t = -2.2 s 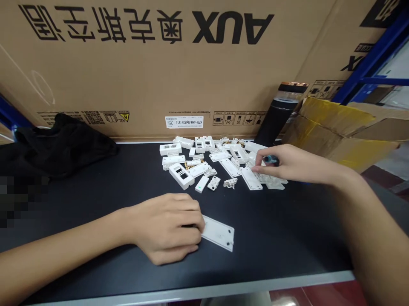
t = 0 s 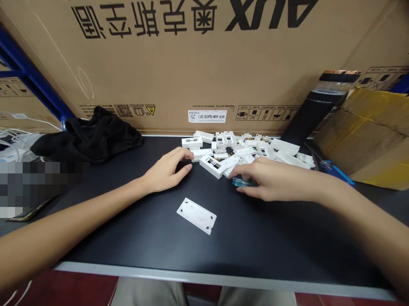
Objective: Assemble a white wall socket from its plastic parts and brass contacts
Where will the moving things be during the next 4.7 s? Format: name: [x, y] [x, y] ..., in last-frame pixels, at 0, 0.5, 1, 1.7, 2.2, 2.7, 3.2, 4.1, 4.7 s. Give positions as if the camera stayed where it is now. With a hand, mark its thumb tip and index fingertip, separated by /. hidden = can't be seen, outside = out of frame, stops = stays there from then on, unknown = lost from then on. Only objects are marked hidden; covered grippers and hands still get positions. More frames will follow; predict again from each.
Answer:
white four-hole base plate: [197, 216] [209, 222] [213, 223] stops
small translucent blue screwdriver: [243, 183] [233, 184] [232, 180] stops
small white socket insert: hidden hidden hidden hidden hidden hidden [250, 166] [245, 182] [241, 183]
left hand: [190, 167]/[193, 162] [205, 232]/[209, 214] [215, 203]/[210, 205] [214, 210]/[205, 213] [215, 213]/[196, 210] [218, 207]/[193, 206] [216, 205]/[194, 206] [213, 209]/[208, 209] [214, 201]/[205, 203]
right hand: [242, 187]/[234, 185] [236, 187]/[230, 185] [240, 157]/[250, 165] [250, 166]/[237, 167] [252, 163]/[252, 163] [241, 174]/[251, 165] [244, 167]/[247, 165] [236, 187]/[250, 184] [236, 190]/[242, 186]

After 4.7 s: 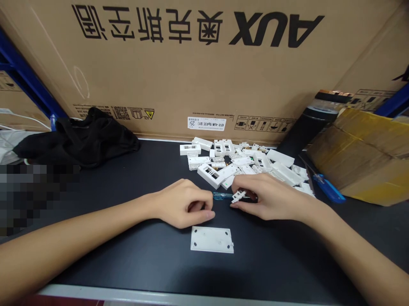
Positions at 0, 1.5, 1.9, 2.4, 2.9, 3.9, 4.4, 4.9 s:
small white socket insert: [239, 196] [218, 209] [220, 212] [221, 214] stops
small brass contact: hidden hidden hidden hidden hidden [238, 180] [233, 202] [232, 202]
left hand: [212, 216]/[203, 217] [217, 218]/[213, 206] [215, 216]/[215, 210] [213, 218]/[215, 212] [214, 219]/[215, 212] [214, 218]/[216, 212] [215, 220]/[216, 212] [215, 217]/[219, 217]
right hand: [235, 203]/[240, 199] [233, 197]/[231, 196] [234, 196]/[232, 197] [236, 173]/[234, 174] [236, 165]/[231, 168] [246, 185]/[248, 186] [240, 202]/[243, 205] [243, 186]/[243, 191]

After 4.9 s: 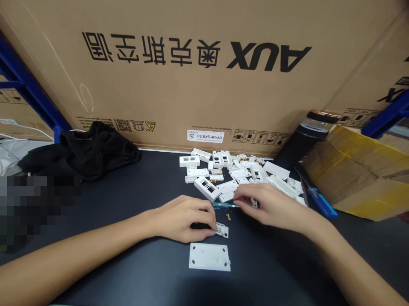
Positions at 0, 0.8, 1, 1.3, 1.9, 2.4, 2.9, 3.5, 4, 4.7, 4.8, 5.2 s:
right hand: [240, 202]/[240, 207] [270, 185]/[273, 191] [268, 183]/[276, 192] [268, 169]/[264, 171] [269, 168]/[263, 168] [261, 168]/[253, 167] [255, 164]/[246, 162] [250, 163]/[247, 165] [251, 161]/[246, 161] [249, 161]/[248, 163] stops

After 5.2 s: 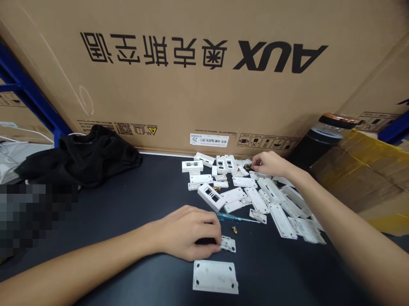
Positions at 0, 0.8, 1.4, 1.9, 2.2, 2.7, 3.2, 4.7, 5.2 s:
left hand: [219, 250]/[218, 246] [219, 250]/[218, 248] [219, 256]/[220, 256] [219, 255]/[219, 256] [219, 256]/[219, 255] [218, 256]/[218, 253] [220, 256]/[218, 253] [220, 258]/[220, 257] [221, 256]/[219, 253]
right hand: [256, 168]/[254, 170] [271, 173]/[267, 175] [253, 219]/[255, 221] [261, 186]/[257, 187] [264, 170]/[257, 171] [269, 167]/[261, 168] [260, 165]/[249, 162] [275, 163]/[274, 162] [252, 164]/[253, 161]

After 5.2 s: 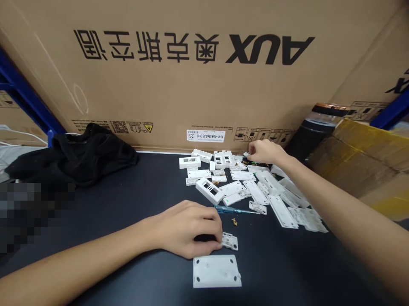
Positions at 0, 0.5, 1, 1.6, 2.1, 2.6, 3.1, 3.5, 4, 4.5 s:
small translucent blue screwdriver: [235, 210] [235, 210] [235, 210] [235, 210] [235, 210] [235, 210] [235, 210] [238, 218] [232, 219] [232, 219]
white slotted socket housing: [210, 191] [210, 191] [210, 191] [213, 193] [204, 194] [197, 190] stops
narrow white plastic cover: [231, 200] [231, 200] [231, 200] [231, 200] [231, 200] [234, 204] [238, 209] [234, 206] stops
left hand: [221, 247]/[219, 245] [221, 248]/[219, 246] [222, 248]/[223, 243] [209, 201]/[215, 197] [203, 196]/[202, 197] [214, 236]/[225, 238] [212, 231]/[219, 232] [214, 226]/[219, 221] [214, 224]/[217, 220] [213, 224]/[215, 220]
right hand: [250, 158]/[251, 155] [250, 157]/[250, 155] [234, 187]/[230, 188] [235, 187]/[224, 189] [231, 189]/[217, 191] [221, 193]/[219, 194] [238, 200]/[235, 194] [234, 196]/[234, 197] [222, 178]/[223, 183] [223, 178]/[218, 182]

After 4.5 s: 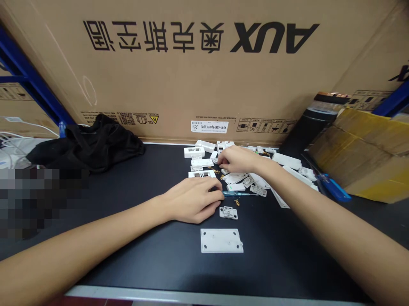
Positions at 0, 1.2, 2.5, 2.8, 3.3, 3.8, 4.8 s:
left hand: [218, 203]/[220, 201] [217, 203]/[221, 202] [217, 202]/[220, 200] [223, 198]/[225, 191] [222, 181]/[225, 176] [225, 177]/[230, 183] [222, 173]/[224, 183]
right hand: [227, 165]/[222, 169] [223, 167]/[217, 164] [242, 170]/[241, 172] [226, 183]/[225, 189] [228, 174]/[231, 189] [232, 175]/[236, 187] [249, 180]/[254, 188]

